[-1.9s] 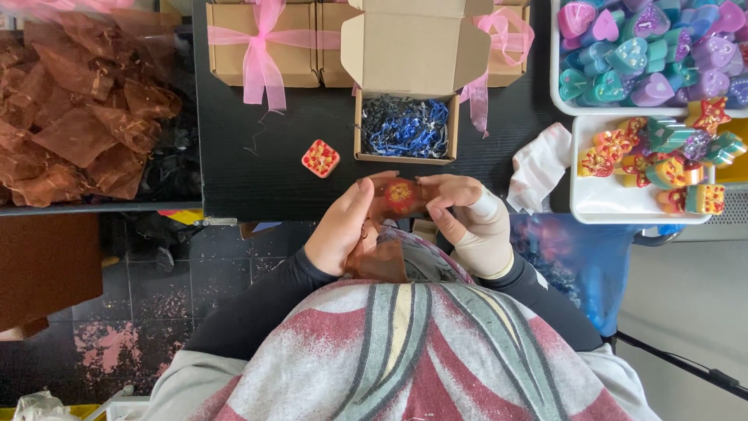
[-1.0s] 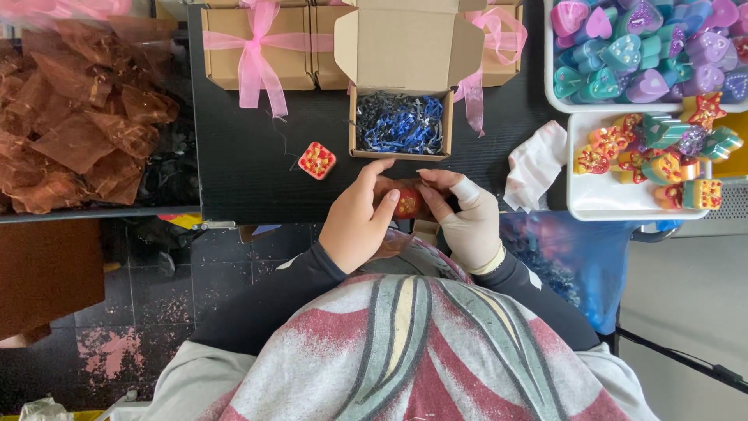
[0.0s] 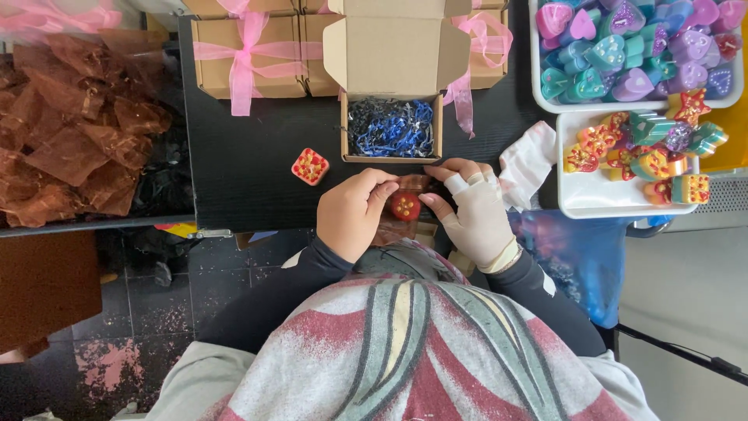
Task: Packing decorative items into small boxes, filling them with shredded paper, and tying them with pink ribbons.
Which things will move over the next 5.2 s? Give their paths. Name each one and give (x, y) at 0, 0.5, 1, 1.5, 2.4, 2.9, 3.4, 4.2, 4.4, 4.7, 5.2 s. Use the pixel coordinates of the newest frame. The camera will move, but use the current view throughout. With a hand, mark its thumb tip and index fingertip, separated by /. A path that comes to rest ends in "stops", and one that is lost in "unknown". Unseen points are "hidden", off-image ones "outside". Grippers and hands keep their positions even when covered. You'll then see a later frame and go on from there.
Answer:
brown organza pouch with round red candle: (404, 206) (414, 204) (430, 200) (428, 204) (432, 209) (432, 152) (392, 123) (393, 138) (375, 137) stops
left hand: (395, 185)/(391, 180) (393, 183)/(389, 182) (387, 177)/(376, 182) (401, 193)/(384, 185) (404, 201)/(407, 203) (363, 179)/(378, 153) (362, 163)/(346, 138) (374, 175)/(352, 146) (349, 181)/(331, 162) (335, 186)/(322, 170) (342, 187)/(329, 171)
right hand: (426, 195)/(431, 171) (440, 192)/(449, 191) (475, 179)/(488, 181) (424, 184)/(437, 179) (443, 180)/(448, 177) (447, 120)/(454, 119) (399, 84)/(407, 84) (396, 101)/(404, 104) (374, 103)/(386, 105) (371, 105)/(388, 104) (373, 126)/(370, 99)

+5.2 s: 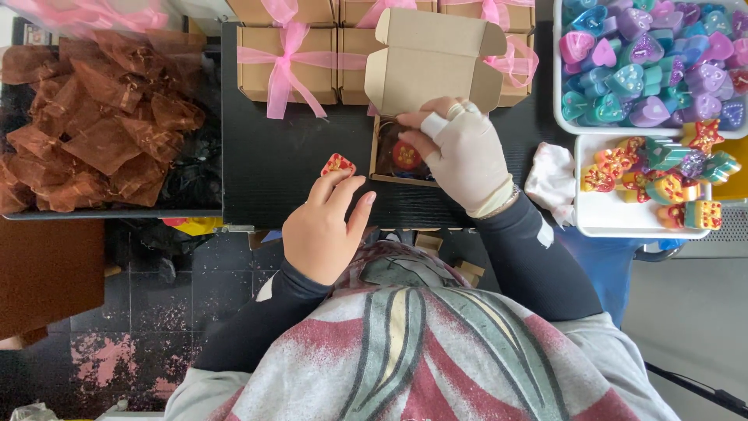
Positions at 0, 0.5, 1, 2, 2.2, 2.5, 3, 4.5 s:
square red and yellow candle: (338, 167) (338, 167) (338, 167) (450, 222) (435, 262) (436, 231) (463, 224) (422, 255)
brown organza pouch: hidden hidden hidden hidden (388, 226) (398, 215) (421, 211) (393, 255)
left hand: (371, 197)/(359, 180) (373, 200)/(362, 183) (359, 194)/(321, 155) (381, 191)/(364, 158) (350, 161)/(350, 152) (365, 173)/(369, 163) (393, 220)/(400, 193) (402, 227)/(401, 179)
right hand: (406, 142)/(405, 117) (403, 172)/(397, 128) (401, 169)/(400, 125) (458, 249)/(455, 178) (446, 290)/(434, 226) (446, 257)/(444, 202) (480, 242)/(473, 192) (439, 283)/(445, 232)

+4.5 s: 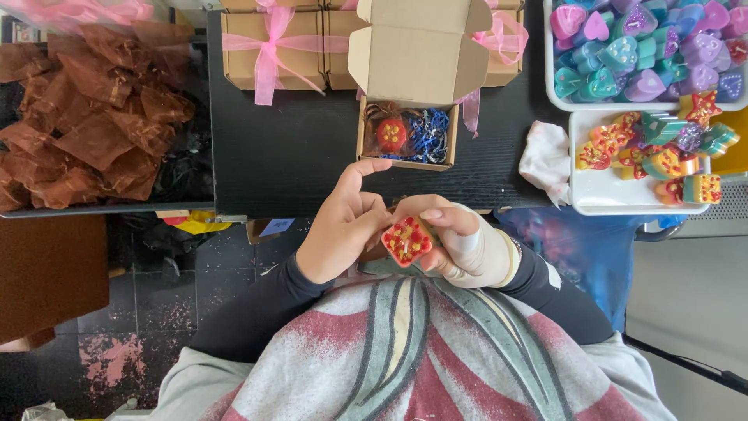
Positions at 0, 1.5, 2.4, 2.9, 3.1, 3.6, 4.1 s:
square red and yellow candle: (407, 241) (460, 209) (425, 207) (414, 209) (410, 209) (393, 212) (385, 208)
brown organza pouch: (380, 243) (417, 216) (415, 210) (416, 213) (416, 206) (400, 205) (396, 197)
left hand: (390, 215)/(388, 166) (407, 229)/(431, 169) (420, 228)/(434, 170) (424, 224)/(438, 171) (419, 218)/(434, 181) (401, 195)/(405, 175) (371, 172)/(374, 165)
right hand: (426, 269)/(428, 216) (465, 233)/(502, 178) (428, 228)/(448, 187) (420, 231)/(429, 173) (425, 218)/(436, 166) (416, 209)/(419, 171) (425, 201)/(426, 176)

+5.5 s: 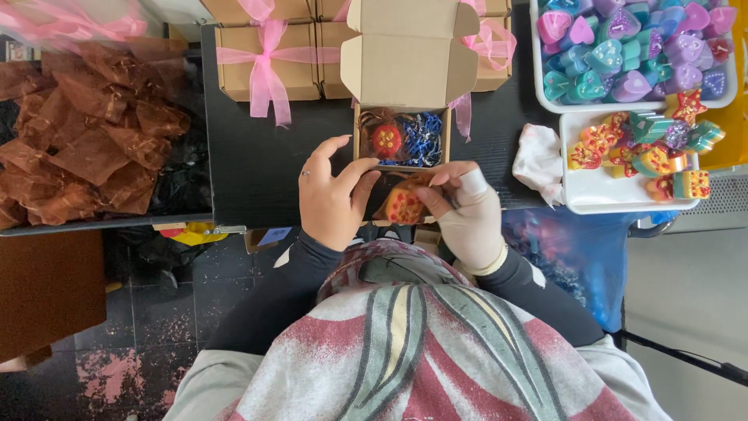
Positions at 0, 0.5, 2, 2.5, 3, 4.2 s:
brown organza pouch with round red candle: (386, 138) (386, 138) hidden hidden hidden (393, 200)
square red and yellow candle: (404, 205) (410, 159) (418, 158) (417, 157) (417, 161) (431, 201)
brown organza pouch: (400, 198) (412, 153) (419, 158) (418, 155) (417, 160) (431, 197)
open cardboard box with shredded paper: (402, 136) (402, 136) (402, 151) (405, 150) (405, 153) (415, 199)
left hand: (374, 173)/(370, 160) (367, 185)/(362, 179) (413, 175)/(413, 133) (410, 177)/(412, 144) (409, 175)/(412, 146) (401, 241)/(328, 134)
right hand: (421, 192)/(437, 181) (420, 139)/(426, 133) (422, 194)/(448, 129) (431, 183)/(425, 166) (417, 205)/(416, 181) (460, 199)/(459, 145)

